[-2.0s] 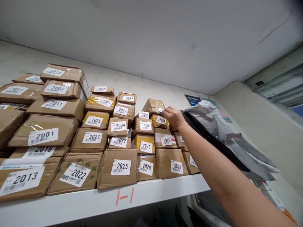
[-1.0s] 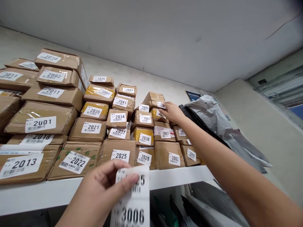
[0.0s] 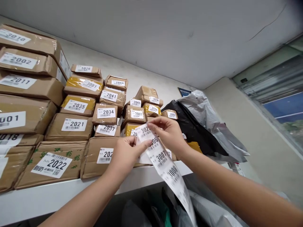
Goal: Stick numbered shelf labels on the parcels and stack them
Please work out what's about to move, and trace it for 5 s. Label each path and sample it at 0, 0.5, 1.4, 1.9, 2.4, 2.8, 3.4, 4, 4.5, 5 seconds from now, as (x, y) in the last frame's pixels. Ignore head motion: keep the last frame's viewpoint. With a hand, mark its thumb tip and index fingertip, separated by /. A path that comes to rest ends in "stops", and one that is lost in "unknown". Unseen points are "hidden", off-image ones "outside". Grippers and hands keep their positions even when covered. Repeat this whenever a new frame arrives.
strip of numbered labels: (167, 169) (145, 177) outside outside hidden outside outside outside outside outside
green mailer bag: hidden hidden (174, 225) (174, 225) (174, 225) outside (197, 209) stops
left hand: (151, 141)/(141, 151) (138, 158)/(119, 171) outside unknown
right hand: (150, 121)/(151, 121) (153, 93)/(153, 87) outside unknown

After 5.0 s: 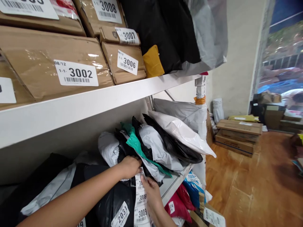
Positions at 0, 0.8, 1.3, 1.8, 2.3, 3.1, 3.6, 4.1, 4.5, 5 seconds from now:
strip of numbered labels: (142, 202) (154, 208) (156, 215) (169, 217) (170, 190) (148, 191) (152, 202) (169, 207) (151, 193) (153, 198)
left hand: (141, 169)/(139, 166) (144, 178)/(149, 175) (149, 170)/(147, 170) (143, 164)/(146, 157) (141, 171)/(141, 174) (141, 167)/(139, 168) (136, 167)/(138, 166) (146, 171)/(146, 170) (142, 163)/(144, 168) (146, 162)/(143, 162)
right hand: (142, 174)/(140, 176) (154, 180)/(151, 180) (153, 177)/(154, 186) (165, 197)/(165, 206) (167, 160)/(168, 164) (143, 168)/(148, 178) (142, 170)/(148, 176) (165, 187)/(165, 182) (148, 160)/(152, 168) (146, 165)/(146, 170)

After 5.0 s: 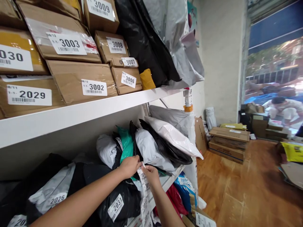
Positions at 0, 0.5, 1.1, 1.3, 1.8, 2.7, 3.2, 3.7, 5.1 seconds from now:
strip of numbered labels: (145, 194) (151, 198) (160, 184) (157, 185) (154, 187) hidden hidden (179, 193) (178, 164)
light grey mailer bag: (151, 149) (151, 149) (151, 149) (151, 149) (151, 149) hidden hidden (158, 158) (149, 155)
black mailer bag: (169, 150) (169, 150) (169, 150) (169, 150) (169, 150) (169, 150) (169, 150) (169, 150) (169, 138)
number label 3010: hidden hidden (156, 165) (150, 157) (150, 159) hidden hidden hidden (153, 158)
left hand: (141, 162)/(138, 162) (139, 163)/(141, 162) (146, 161)/(149, 164) (146, 163)/(147, 169) (149, 152)/(148, 156) unknown
right hand: (141, 165)/(140, 170) (143, 165)/(147, 174) (158, 165)/(157, 165) (152, 156)/(150, 158) (153, 157)/(152, 163) unknown

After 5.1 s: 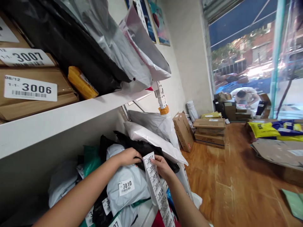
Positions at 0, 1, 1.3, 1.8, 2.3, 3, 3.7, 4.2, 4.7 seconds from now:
strip of numbered labels: (158, 190) (152, 207) (156, 206) (150, 208) (147, 207) (166, 204) (159, 209) (159, 173) (173, 162)
black mailer bag: (147, 151) (152, 162) (150, 163) (153, 165) (153, 165) (153, 165) (154, 166) (140, 161) (143, 159)
left hand: (141, 160)/(144, 164) (137, 161)/(136, 164) (135, 162)/(134, 161) (129, 178)/(134, 178) (138, 165)/(138, 167) (147, 173)/(150, 178) (145, 170)/(144, 166) (145, 164)/(147, 167) (147, 174)/(146, 176)
right hand: (150, 160)/(147, 158) (138, 165)/(140, 171) (143, 177)/(149, 188) (142, 177)/(140, 175) (140, 175)/(142, 179) (159, 181)/(157, 176) (157, 185)/(165, 198) (160, 141)/(155, 143) (168, 137)/(161, 138)

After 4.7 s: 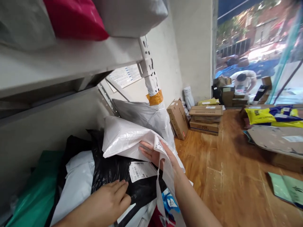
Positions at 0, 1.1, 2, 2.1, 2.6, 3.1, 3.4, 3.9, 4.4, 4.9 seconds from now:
strip of numbered labels: (164, 180) (145, 201) (138, 213) (138, 213) (141, 205) (143, 203) (144, 201) (118, 191) (118, 190) (132, 187)
white mailer bag: (135, 140) (139, 145) (139, 145) (139, 145) (139, 145) (138, 146) (135, 149) (142, 152) (140, 150) (140, 150)
black mailer bag: (121, 175) (116, 204) stops
number label 3014: hidden (137, 167) (130, 181) (129, 181) (129, 184) (128, 187) (128, 187) hidden hidden hidden
left hand: (126, 196)/(125, 200) (138, 164)/(135, 166) (137, 175)/(135, 175) (137, 176)/(134, 174) (132, 173)/(133, 170) (110, 154)/(104, 149) (109, 176)/(116, 178) (93, 150)/(100, 157) (112, 147)/(111, 152) (115, 149)/(119, 144)

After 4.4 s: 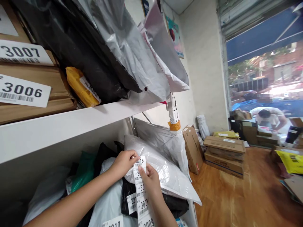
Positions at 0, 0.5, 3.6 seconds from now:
strip of numbered labels: (143, 194) (157, 192) outside
left hand: (139, 157)/(137, 162) (144, 159)/(144, 156) unknown
right hand: (140, 163)/(140, 171) (153, 180)/(153, 187) outside/(187, 212)

